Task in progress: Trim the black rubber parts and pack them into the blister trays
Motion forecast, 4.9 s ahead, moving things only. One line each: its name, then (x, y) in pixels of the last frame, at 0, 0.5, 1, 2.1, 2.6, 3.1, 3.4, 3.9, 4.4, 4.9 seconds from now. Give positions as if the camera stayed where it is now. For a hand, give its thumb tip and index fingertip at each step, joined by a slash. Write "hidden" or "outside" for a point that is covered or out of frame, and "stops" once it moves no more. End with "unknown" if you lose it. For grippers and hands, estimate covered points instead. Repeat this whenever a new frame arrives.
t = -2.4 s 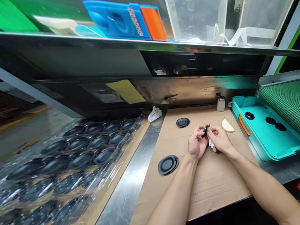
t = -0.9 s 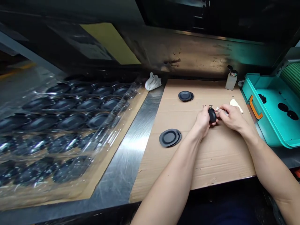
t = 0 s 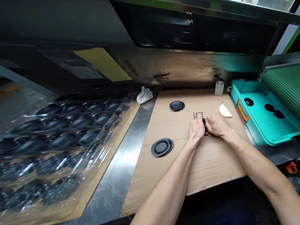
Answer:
black round rubber part: (204, 123) (201, 123) (198, 121) (203, 119) (202, 117) (204, 121) (205, 120) (205, 121) (205, 124) (197, 119)
small white wiping cloth: (209, 117) (210, 116) (210, 116) (222, 75) (221, 72) hidden hidden hidden hidden (215, 114)
left hand: (200, 115)/(207, 127) (195, 115)/(205, 118) (193, 115)/(201, 115) (198, 110)/(205, 114) (196, 110)/(205, 114) (197, 110)/(207, 119) (200, 113)/(206, 121) (201, 114)/(208, 121) (201, 113)/(207, 121) (191, 114)/(202, 113)
right hand: (206, 121)/(207, 124) (210, 115)/(209, 119) (208, 115)/(207, 116) (224, 80)/(222, 79) (219, 75)/(220, 78) (206, 114)/(206, 116) (206, 116)/(206, 117) (207, 116)/(206, 117) (207, 117)/(206, 119) (213, 112)/(212, 115)

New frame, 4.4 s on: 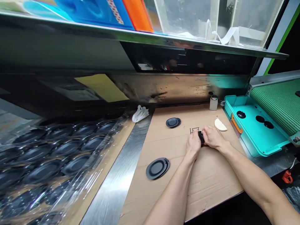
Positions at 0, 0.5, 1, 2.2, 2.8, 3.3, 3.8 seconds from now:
black round rubber part: (201, 138) (193, 134) (194, 132) (200, 138) (203, 139) stops
small white wiping cloth: hidden (210, 128) (218, 136) (208, 137) (212, 145) (210, 149) (211, 148)
left hand: (197, 128)/(203, 135) (187, 130)/(198, 128) (185, 129)/(196, 127) (193, 124)/(205, 134) (198, 125)/(207, 138) (200, 127)/(208, 140) (200, 128)/(208, 142)
right hand: (203, 131)/(202, 133) (208, 126)/(208, 129) (214, 126)/(218, 120) (203, 132)/(202, 132) (206, 133)/(205, 136) stops

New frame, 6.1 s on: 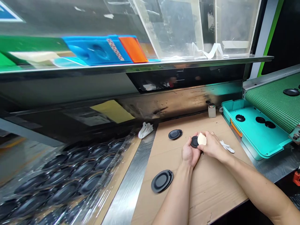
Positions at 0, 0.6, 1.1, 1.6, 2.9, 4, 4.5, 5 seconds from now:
small white wiping cloth: (227, 147) (227, 147) (227, 147) (227, 147) hidden (213, 141) (210, 137) (210, 137)
cream half-round sponge: (202, 139) (200, 135) (199, 136) (197, 134) (205, 128) (218, 126) stops
right hand: (200, 146)/(202, 134) (198, 138)/(202, 134) (198, 136)/(204, 128) (195, 139)/(201, 128) (206, 129)/(210, 122) (209, 134)/(211, 135) (208, 136)/(209, 136) (208, 136)/(209, 136)

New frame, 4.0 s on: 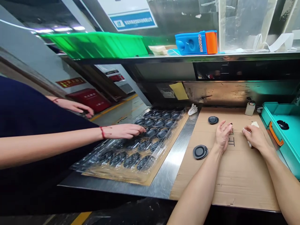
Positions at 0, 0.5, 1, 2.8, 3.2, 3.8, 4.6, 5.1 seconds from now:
black round rubber part: (230, 128) (235, 132) (237, 132) hidden (232, 132) stops
small white wiping cloth: (248, 139) (245, 134) (245, 134) hidden hidden (243, 133) (246, 135) (239, 134)
left hand: (231, 126)/(225, 121) (243, 135)/(226, 117) (246, 137)/(230, 118) unknown

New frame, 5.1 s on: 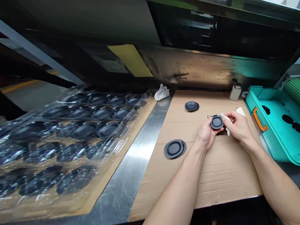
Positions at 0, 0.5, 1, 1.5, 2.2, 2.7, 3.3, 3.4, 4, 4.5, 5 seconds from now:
black round rubber part: (217, 122) (218, 123) (217, 123) (217, 123) (212, 121) (213, 121) (220, 120) (217, 119) (218, 126) (188, 108) hidden
black round rubber part: (192, 106) (192, 106) (192, 106) (192, 106) (192, 106) (192, 106) (192, 106) (192, 106) (192, 106) (192, 106) (199, 106)
small white wiping cloth: (227, 124) (228, 124) (235, 127) (216, 122) (227, 128) (228, 128) (225, 120) (224, 120) (228, 122) (226, 122) (230, 123)
left hand: (212, 117)/(217, 117) (214, 117)/(219, 117) (212, 118)/(219, 118) (214, 117)/(218, 118) (208, 119)/(216, 117) (208, 119)/(216, 117) (219, 116)/(219, 114) (225, 120)/(213, 110) (217, 118)/(217, 119) (196, 103)/(191, 103) (205, 112)/(200, 102)
right hand: (223, 118)/(224, 119) (223, 119)/(221, 120) (229, 120)/(228, 125) (222, 122)/(219, 125) (227, 122)/(226, 124) (227, 122)/(227, 124) (225, 118)/(221, 114) (226, 120)/(222, 112) (229, 121)/(228, 120) stops

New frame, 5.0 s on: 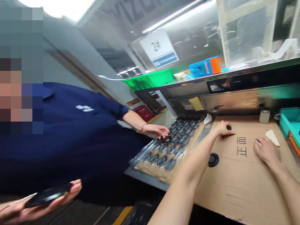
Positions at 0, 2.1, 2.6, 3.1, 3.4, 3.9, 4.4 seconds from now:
small white wiping cloth: (259, 144) hidden (266, 144) stops
left hand: (233, 133)/(230, 125) outside outside outside outside (240, 218)/outside outside

